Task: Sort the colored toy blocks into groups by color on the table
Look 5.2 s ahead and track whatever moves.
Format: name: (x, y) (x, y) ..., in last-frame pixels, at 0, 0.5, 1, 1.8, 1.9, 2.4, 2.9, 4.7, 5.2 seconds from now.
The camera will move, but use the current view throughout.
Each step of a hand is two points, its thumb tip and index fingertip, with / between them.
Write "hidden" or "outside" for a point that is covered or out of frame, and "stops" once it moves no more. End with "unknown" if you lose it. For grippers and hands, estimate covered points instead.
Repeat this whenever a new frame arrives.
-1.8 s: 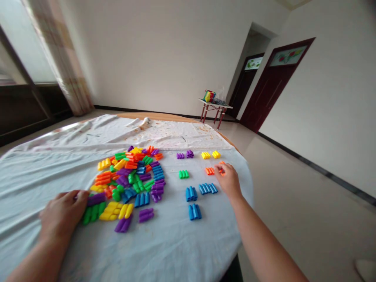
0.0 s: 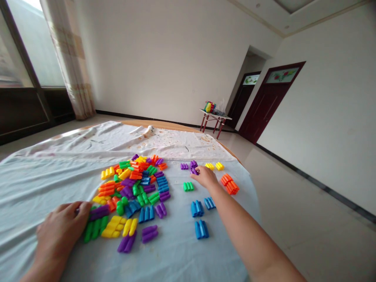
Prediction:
yellow toy block: (114, 226) (114, 226) (114, 226) (114, 226) (114, 226) (121, 234) (131, 233) (213, 161) (209, 164)
left hand: (88, 203)/(88, 208) (87, 203)/(88, 209) (88, 202)/(89, 208) (87, 204)/(91, 209) (87, 204)/(90, 209) (90, 203)/(90, 207) (100, 202)/(93, 206) unknown
right hand: (192, 176)/(195, 172) (196, 176)/(198, 173) (194, 172)/(194, 168) (139, 232)/(136, 223) (138, 226)/(135, 217) (124, 240)/(119, 233) (127, 246)/(126, 220) (216, 166)/(210, 159) (214, 167)/(208, 161)

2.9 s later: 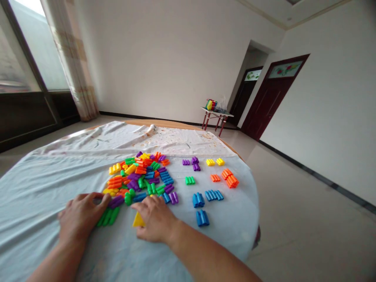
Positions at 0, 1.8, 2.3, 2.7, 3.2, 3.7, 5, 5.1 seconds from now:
yellow toy block: (139, 219) (214, 156) (211, 159) stops
green toy block: (109, 216) (109, 216) (109, 216) (109, 216) (109, 216) (107, 215) (138, 207) (138, 207)
right hand: (136, 230)/(134, 208) (217, 161)/(211, 155) (215, 162)/(209, 157) (214, 161)/(209, 156) (159, 185)/(155, 180) (103, 227)/(105, 212) (165, 191)/(159, 183) (174, 192)/(171, 183)

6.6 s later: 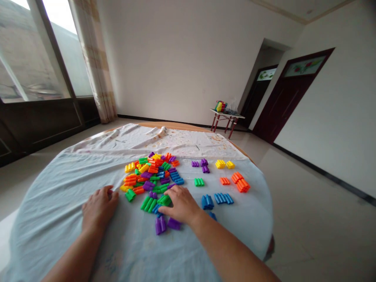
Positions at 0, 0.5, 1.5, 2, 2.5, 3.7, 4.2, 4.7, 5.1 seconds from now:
green toy block: (164, 201) (191, 184) (211, 180) stops
green toy block: (149, 204) (149, 204) (149, 204) (149, 204) (143, 215) (187, 181) (191, 180) (193, 178) (201, 179)
right hand: (161, 209)/(164, 197) (194, 190)/(186, 180) (209, 180)/(202, 174) (157, 211)/(154, 205) (144, 222)/(147, 214) (187, 188)/(183, 177) (192, 185)/(187, 177) (195, 182)/(190, 176) (204, 182)/(198, 177)

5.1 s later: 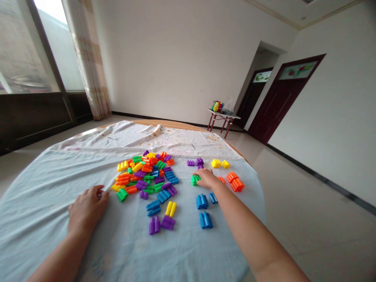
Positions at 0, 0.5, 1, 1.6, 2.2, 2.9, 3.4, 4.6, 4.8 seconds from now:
blue toy block: (153, 208) (153, 208) (153, 208) (146, 213) (145, 216) (206, 195) (203, 198) (196, 194) (195, 193)
right hand: (199, 182)/(193, 176) (199, 186)/(190, 177) (188, 184)/(182, 171) (140, 224)/(148, 209) (142, 226)/(144, 211) (207, 200)/(206, 189) (206, 207)/(205, 189) (197, 203)/(194, 187) (196, 203)/(194, 186)

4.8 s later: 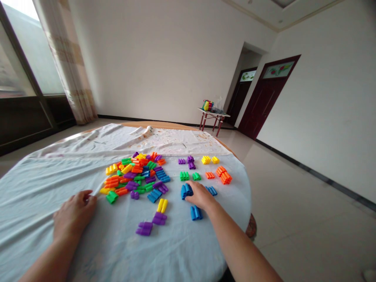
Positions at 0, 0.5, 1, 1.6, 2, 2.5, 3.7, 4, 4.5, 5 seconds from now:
blue toy block: (196, 213) (196, 213) (196, 213) (196, 213) (192, 212) (189, 209) stops
purple toy block: (144, 229) (144, 229) (144, 229) (144, 229) (144, 229) (144, 229) (142, 236) (143, 239) (150, 224) (188, 161)
right hand: (187, 198)/(184, 183) (210, 185)/(206, 176) (204, 198)/(201, 190) (197, 223)/(190, 206) (192, 223)/(187, 206) (191, 217)/(186, 203) (140, 246)/(136, 235) (135, 259)/(139, 234) (151, 236)/(144, 224) (186, 166)/(185, 162)

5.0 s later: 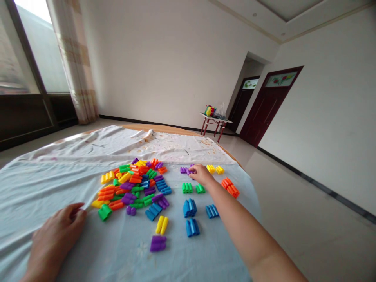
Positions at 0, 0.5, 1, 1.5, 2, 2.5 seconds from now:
purple toy block: (192, 171) (184, 168) (177, 169) (175, 171) stops
small purple toy block: (131, 211) (131, 211) (131, 211) (131, 211) (130, 210) (135, 226)
right hand: (190, 176)/(188, 171) (185, 171)/(183, 169) (178, 172)/(176, 171) (173, 168)/(171, 165) (129, 218)/(127, 208) (132, 228)/(132, 213)

